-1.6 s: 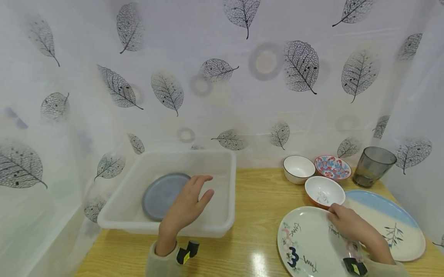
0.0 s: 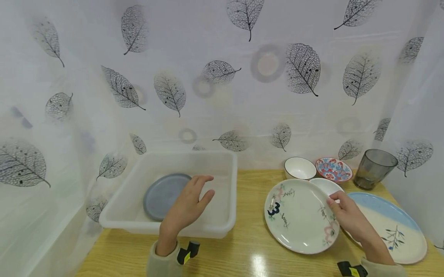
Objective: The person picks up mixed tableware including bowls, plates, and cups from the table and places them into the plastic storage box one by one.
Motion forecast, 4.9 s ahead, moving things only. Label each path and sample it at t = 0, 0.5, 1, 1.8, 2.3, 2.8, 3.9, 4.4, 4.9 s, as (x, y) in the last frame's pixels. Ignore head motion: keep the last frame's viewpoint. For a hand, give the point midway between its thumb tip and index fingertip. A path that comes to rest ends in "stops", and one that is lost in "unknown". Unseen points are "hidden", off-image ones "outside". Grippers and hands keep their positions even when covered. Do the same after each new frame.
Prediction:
white floral plate: (302, 216) (302, 208) (306, 198) (302, 199) (297, 204) (296, 209) (290, 209) (284, 205) (276, 197)
left hand: (213, 186) (214, 186) (219, 181) (254, 190) (265, 202) (265, 204) (259, 204) (254, 200) (244, 196)
right hand: (328, 200) (333, 197) (340, 193) (334, 193) (329, 193) (326, 194) (321, 194) (318, 193) (317, 193)

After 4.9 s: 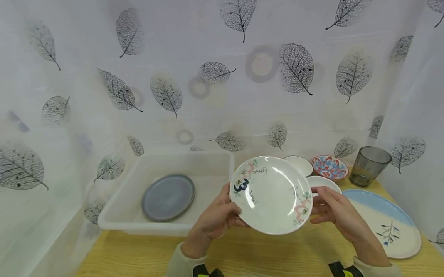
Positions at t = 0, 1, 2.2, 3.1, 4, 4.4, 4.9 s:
white floral plate: (271, 195) (235, 172) (191, 158) (172, 158) (166, 159) (163, 159) (158, 158)
left hand: (240, 194) (207, 179) (167, 173) (150, 171) (144, 171) (142, 172) (137, 170)
right hand: (312, 191) (301, 195) (283, 204) (260, 210) (236, 196) (229, 199) (227, 201)

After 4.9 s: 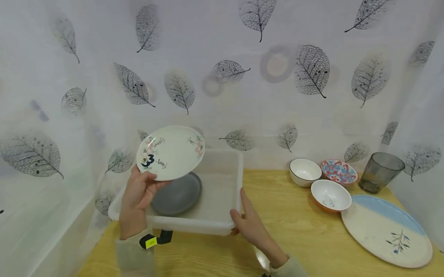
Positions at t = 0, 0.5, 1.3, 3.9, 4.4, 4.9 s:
white floral plate: (171, 153) (171, 152) (177, 160) (175, 184) stops
left hand: (150, 164) (145, 156) (154, 151) (153, 178) (151, 177) (156, 177)

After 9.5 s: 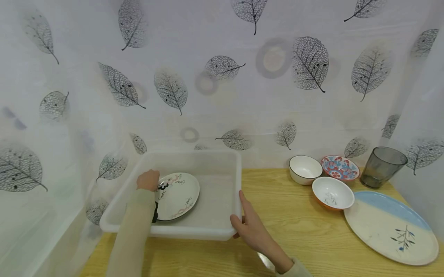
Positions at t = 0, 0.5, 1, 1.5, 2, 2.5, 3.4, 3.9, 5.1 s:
left hand: (155, 184) (154, 184) (153, 181) (157, 175) (162, 162) (173, 151) (213, 166) (232, 188) (251, 210)
right hand: (236, 203) (235, 203) (235, 203) (236, 203) (236, 203) (238, 201) (267, 198) (293, 195) (323, 190)

